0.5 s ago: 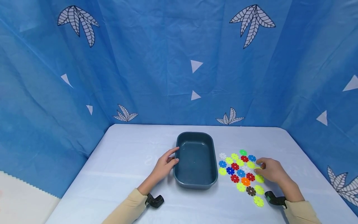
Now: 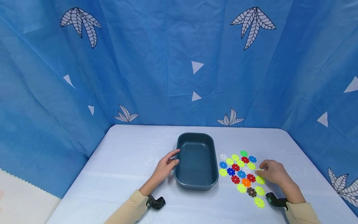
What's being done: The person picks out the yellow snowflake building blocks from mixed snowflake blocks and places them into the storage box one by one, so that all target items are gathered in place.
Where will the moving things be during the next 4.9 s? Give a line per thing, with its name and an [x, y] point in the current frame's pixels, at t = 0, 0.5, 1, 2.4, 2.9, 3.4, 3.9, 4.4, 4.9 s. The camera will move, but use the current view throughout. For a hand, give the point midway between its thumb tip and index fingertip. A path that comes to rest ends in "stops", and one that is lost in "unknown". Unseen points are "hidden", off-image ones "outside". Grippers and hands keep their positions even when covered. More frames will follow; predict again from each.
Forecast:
yellow snowflake block: [260, 171] [260, 170] [261, 169] [256, 162] [241, 155] [223, 154] [208, 156] [196, 159] [190, 167]
right hand: [261, 173] [261, 174] [260, 172] [258, 160] [243, 154] [224, 152] [209, 154] [197, 158] [191, 165]

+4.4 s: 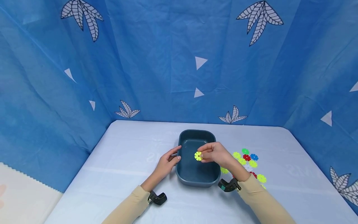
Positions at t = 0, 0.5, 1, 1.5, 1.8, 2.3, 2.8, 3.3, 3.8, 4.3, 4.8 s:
yellow snowflake block: [199, 156] [192, 163] [188, 171] [188, 173] [187, 173] stops
right hand: [199, 155] [193, 162] [189, 170] [189, 171] [188, 171] [187, 169] [187, 168] [189, 165] [219, 152] [250, 151] [257, 156]

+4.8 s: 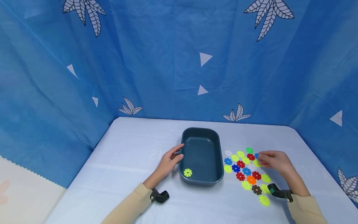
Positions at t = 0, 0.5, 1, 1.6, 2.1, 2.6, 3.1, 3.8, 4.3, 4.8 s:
yellow snowflake block: [257, 163] [257, 163] [257, 163] [257, 163] [256, 162] [257, 161] [258, 163] [258, 159] [255, 157] [248, 157]
right hand: [262, 156] [264, 158] [264, 159] [260, 163] [260, 163] [259, 164] [260, 162] [261, 158] [258, 156] [252, 155]

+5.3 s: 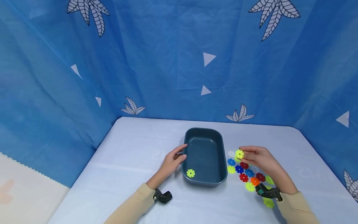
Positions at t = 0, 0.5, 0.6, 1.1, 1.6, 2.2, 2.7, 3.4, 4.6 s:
yellow snowflake block: [239, 154] [221, 151] [217, 152] [200, 156] [197, 161] [198, 166] [200, 170] [198, 175] [199, 177]
right hand: [242, 153] [224, 150] [219, 150] [202, 155] [198, 160] [199, 165] [199, 169] [197, 171] [197, 172]

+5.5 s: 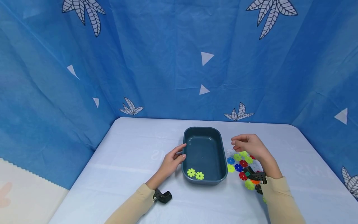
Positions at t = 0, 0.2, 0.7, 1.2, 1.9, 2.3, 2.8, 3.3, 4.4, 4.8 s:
yellow snowflake block: [243, 154] [243, 154] [243, 154] [243, 154] [242, 153] [243, 153] [243, 153] [243, 151] [240, 146] [233, 144]
right hand: [232, 142] [237, 143] [243, 146] [245, 151] [244, 154] [243, 155] [243, 155] [244, 154] [242, 144] [234, 142]

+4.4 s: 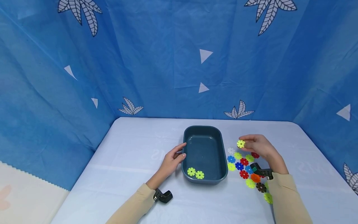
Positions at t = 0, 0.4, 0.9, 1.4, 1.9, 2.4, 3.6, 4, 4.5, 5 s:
yellow snowflake block: [241, 144] [234, 142] [225, 143] [216, 146] [207, 152] [200, 156] [199, 163] [198, 164] stops
right hand: [242, 142] [235, 140] [227, 141] [217, 144] [208, 150] [202, 155] [198, 163] [198, 163] [197, 160] [196, 158]

